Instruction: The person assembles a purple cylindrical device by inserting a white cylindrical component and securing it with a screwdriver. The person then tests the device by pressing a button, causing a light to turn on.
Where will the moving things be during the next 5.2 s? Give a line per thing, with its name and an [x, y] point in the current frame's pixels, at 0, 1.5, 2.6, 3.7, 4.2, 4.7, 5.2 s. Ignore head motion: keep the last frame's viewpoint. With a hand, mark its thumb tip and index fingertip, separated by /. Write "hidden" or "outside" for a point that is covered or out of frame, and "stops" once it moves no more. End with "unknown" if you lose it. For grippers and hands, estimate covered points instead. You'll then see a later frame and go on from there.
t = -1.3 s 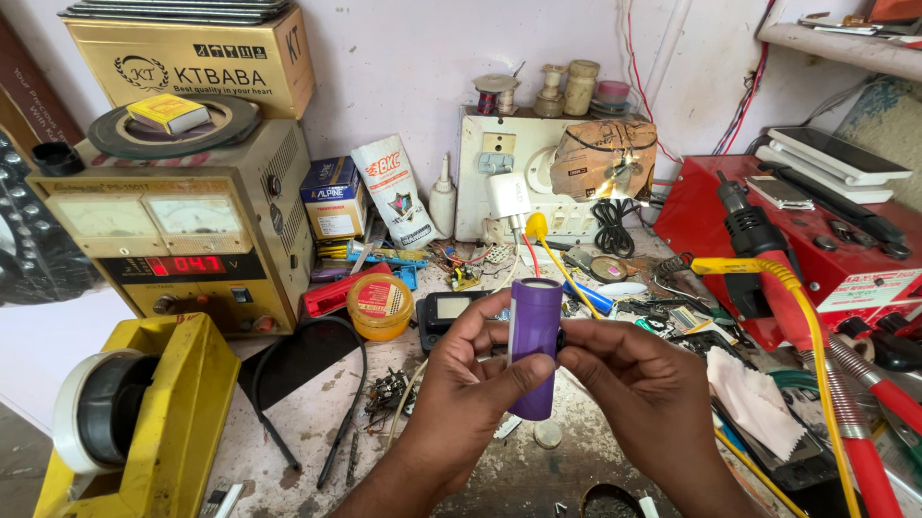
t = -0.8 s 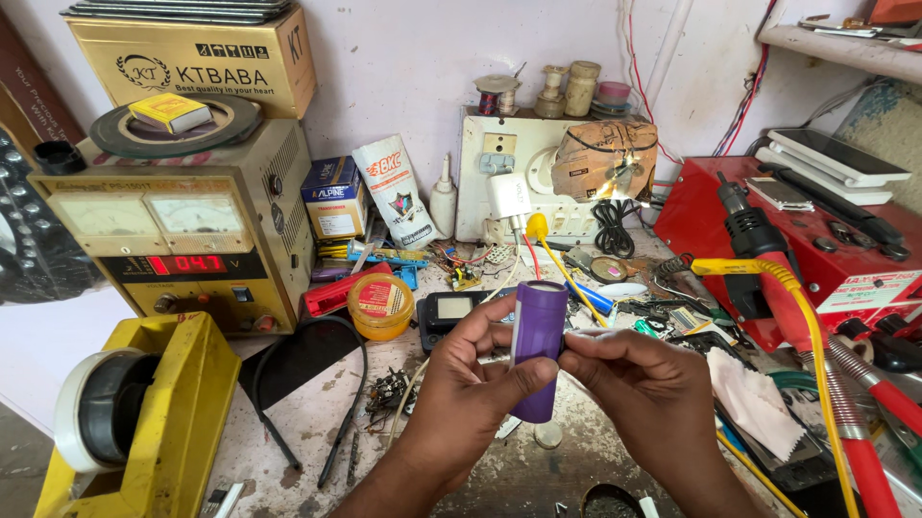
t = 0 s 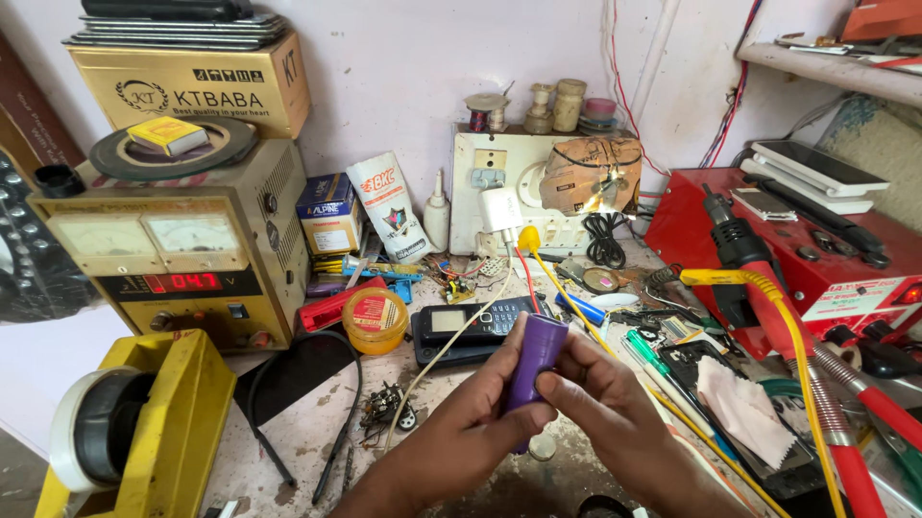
purple flashlight: [533, 377] [535, 383] [537, 395] [565, 372] [563, 371] [565, 373] [545, 360]
left hand: [549, 414]/[527, 317] [534, 404]/[534, 314] [556, 491]/[511, 335] [581, 468]/[558, 325] [573, 475]/[514, 308] [589, 479]/[547, 383] [582, 437]/[519, 362]
right hand: [547, 379]/[529, 339] [536, 409]/[544, 345] [556, 363]/[526, 370] [601, 351]/[560, 334] [606, 359]/[561, 335] [592, 356]/[540, 335] [578, 350]/[549, 323]

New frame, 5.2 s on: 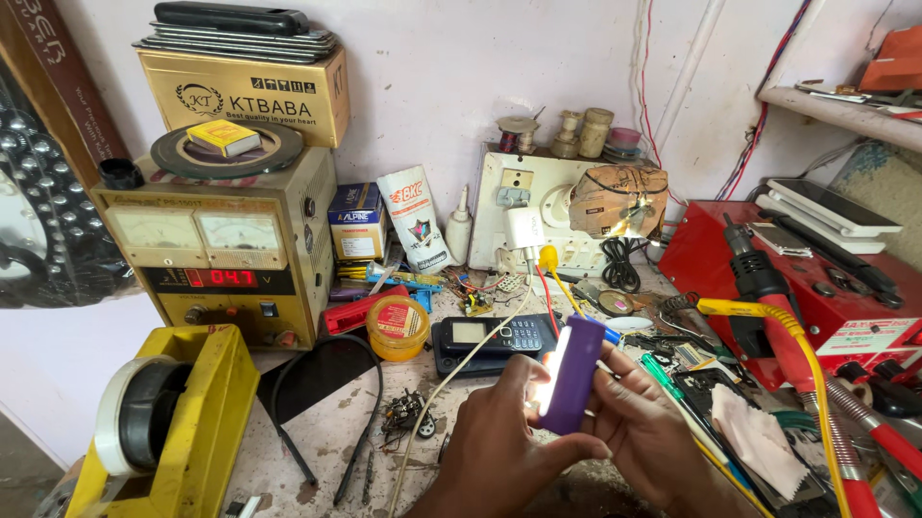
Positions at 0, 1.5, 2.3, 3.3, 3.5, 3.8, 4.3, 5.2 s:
purple flashlight: [571, 376] [558, 390] [551, 389] [554, 392] [548, 384] [542, 376] [544, 376] [509, 365]
left hand: [609, 453]/[546, 376] [573, 435]/[549, 393] [556, 431]/[547, 371] [556, 433]/[553, 378] [556, 425]/[544, 371] [560, 420]/[541, 368] [559, 421]/[540, 370] [526, 360]/[527, 370]
right hand: [602, 368]/[573, 340] [571, 394]/[566, 338] [579, 409]/[590, 334] [573, 405]/[592, 346] [567, 407]/[585, 339] [563, 393]/[562, 381] [565, 395]/[560, 385] [693, 380]/[693, 371]

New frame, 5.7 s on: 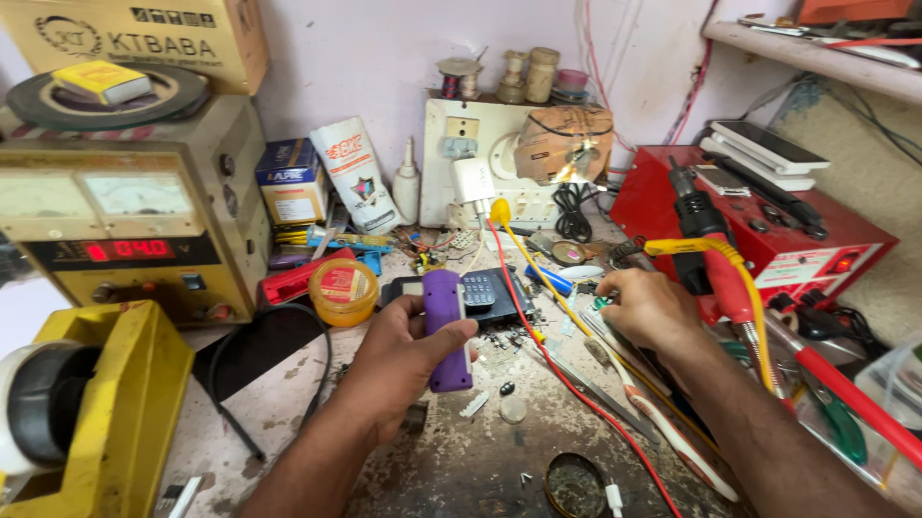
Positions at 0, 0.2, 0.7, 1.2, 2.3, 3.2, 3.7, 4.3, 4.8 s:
purple flashlight: [447, 329] [433, 327] [446, 336] [453, 346] [461, 369] [496, 399] [491, 405] [484, 421] [490, 431]
green-handled screwdriver: [602, 304] [593, 253] [593, 451] [605, 405] [628, 411] [565, 371] [518, 370] [553, 316] [519, 337]
round metal tin lid: [576, 485] [576, 485] [570, 478] [614, 355] stops
left hand: [470, 323]/[451, 304] [447, 311]/[407, 269] [466, 320]/[438, 278] [474, 332]/[453, 291] [491, 361]/[464, 307] [521, 410]/[512, 353] [517, 406]/[497, 352] [503, 407]/[494, 376] [507, 412]/[501, 395]
right hand: [604, 312]/[602, 291] [593, 261]/[595, 239] outside/[558, 437] [574, 414]/[577, 389] [601, 397]/[611, 399] [539, 369]/[531, 354] [516, 366]/[507, 347] [579, 328]/[572, 288] [546, 355]/[567, 288]

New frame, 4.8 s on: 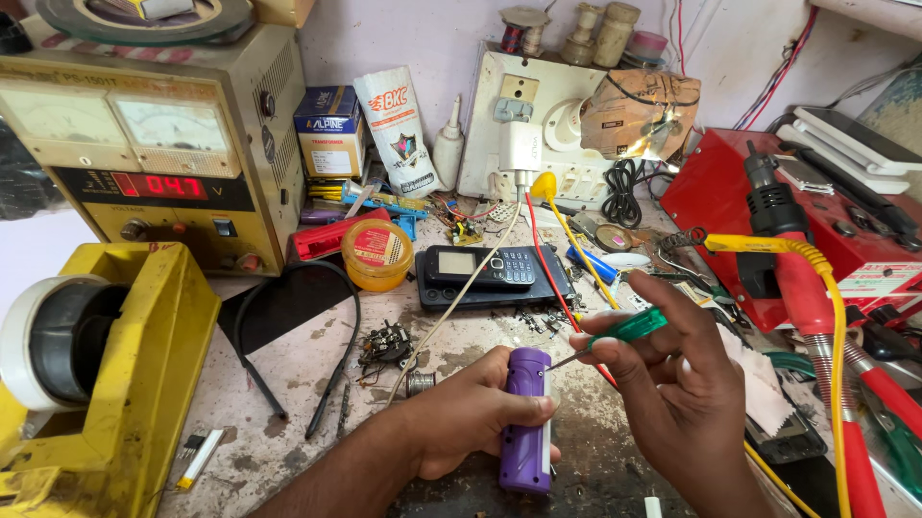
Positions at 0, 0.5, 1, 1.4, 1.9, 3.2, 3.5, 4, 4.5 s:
purple flashlight: [527, 419] [526, 419] [512, 377] [513, 383] [508, 370] [508, 349] [509, 347] [507, 349] [511, 355]
green-handled screwdriver: [622, 332] [624, 330] [569, 337] [553, 366] [551, 369] [550, 343] [552, 338] [551, 340] [555, 350]
metal screwdriver shaft: [563, 361] [565, 360] hidden hidden hidden [700, 297] [661, 319] [631, 337] [625, 354]
left hand: [550, 402]/[540, 383] [552, 407]/[540, 385] [535, 364]/[522, 338] [541, 376]/[542, 359] [533, 363]/[529, 351] [529, 338]/[527, 338] [528, 332]/[530, 331] [527, 331]/[529, 335] [532, 341]/[532, 340]
right hand: [606, 349]/[642, 279] [608, 348]/[646, 276] [591, 371]/[569, 323] [567, 375]/[570, 357] [585, 383]/[563, 355] [695, 303]/[683, 297] [682, 317]/[691, 302] [633, 342]/[642, 329] [618, 360]/[623, 352]

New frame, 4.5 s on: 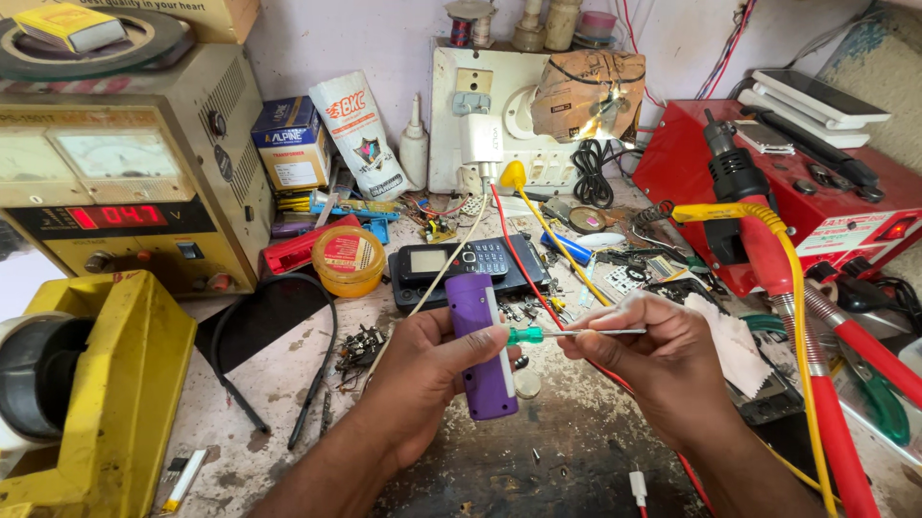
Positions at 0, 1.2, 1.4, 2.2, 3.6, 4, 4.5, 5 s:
purple flashlight: [481, 345] [490, 374] [492, 388] stops
green-handled screwdriver: [526, 335] [656, 251] [607, 256] [542, 289] [525, 295] stops
metal screwdriver shaft: [594, 332] [644, 302] [578, 318] [510, 328] [504, 337] stops
left hand: [499, 329]/[501, 328] [511, 364]/[491, 333] [519, 378]/[499, 334] [519, 380]/[499, 339] [520, 381]/[500, 345] stops
right hand: [589, 339]/[593, 330] [662, 273]/[661, 236] [598, 289]/[636, 204] [531, 316]/[565, 254] [516, 308]/[501, 231] [524, 308]/[506, 236] [508, 322]/[496, 239] [516, 311]/[493, 248]

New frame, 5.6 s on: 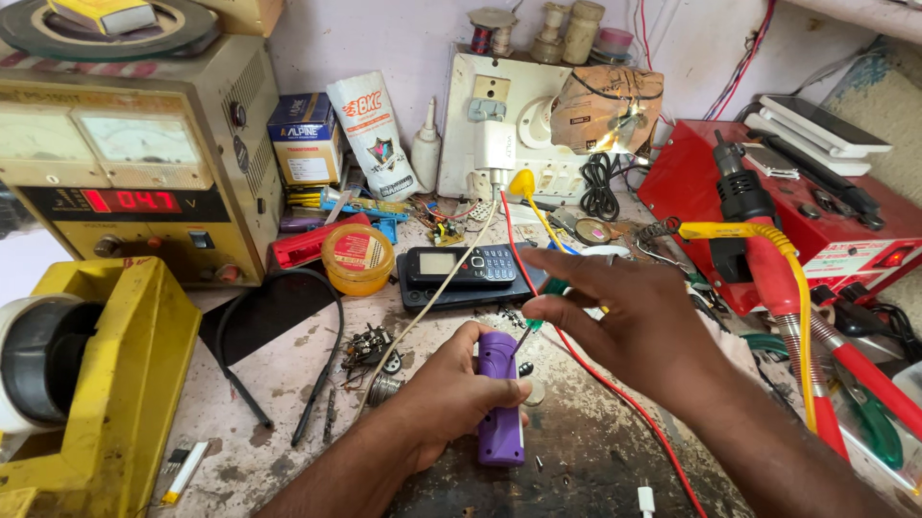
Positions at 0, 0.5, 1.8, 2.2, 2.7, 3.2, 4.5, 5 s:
purple flashlight: [500, 397] [495, 399] [499, 399] [497, 398] [495, 378] stops
green-handled screwdriver: [545, 302] [541, 304] [534, 316] [532, 311] [572, 443] [569, 400] [602, 355] [597, 356]
metal screwdriver shaft: [520, 342] [516, 344] hidden hidden hidden hidden [539, 398] [533, 405]
left hand: [527, 390]/[507, 348] [526, 390]/[504, 349] [527, 390]/[509, 348] [526, 389]/[508, 348] [522, 366]/[494, 326] stops
right hand: [538, 318]/[525, 251] [538, 314]/[526, 257] [527, 344]/[530, 285] [522, 341]/[534, 275] [549, 471]/[544, 449] [546, 416]/[542, 411] [583, 383]/[625, 301] [576, 385]/[615, 302]

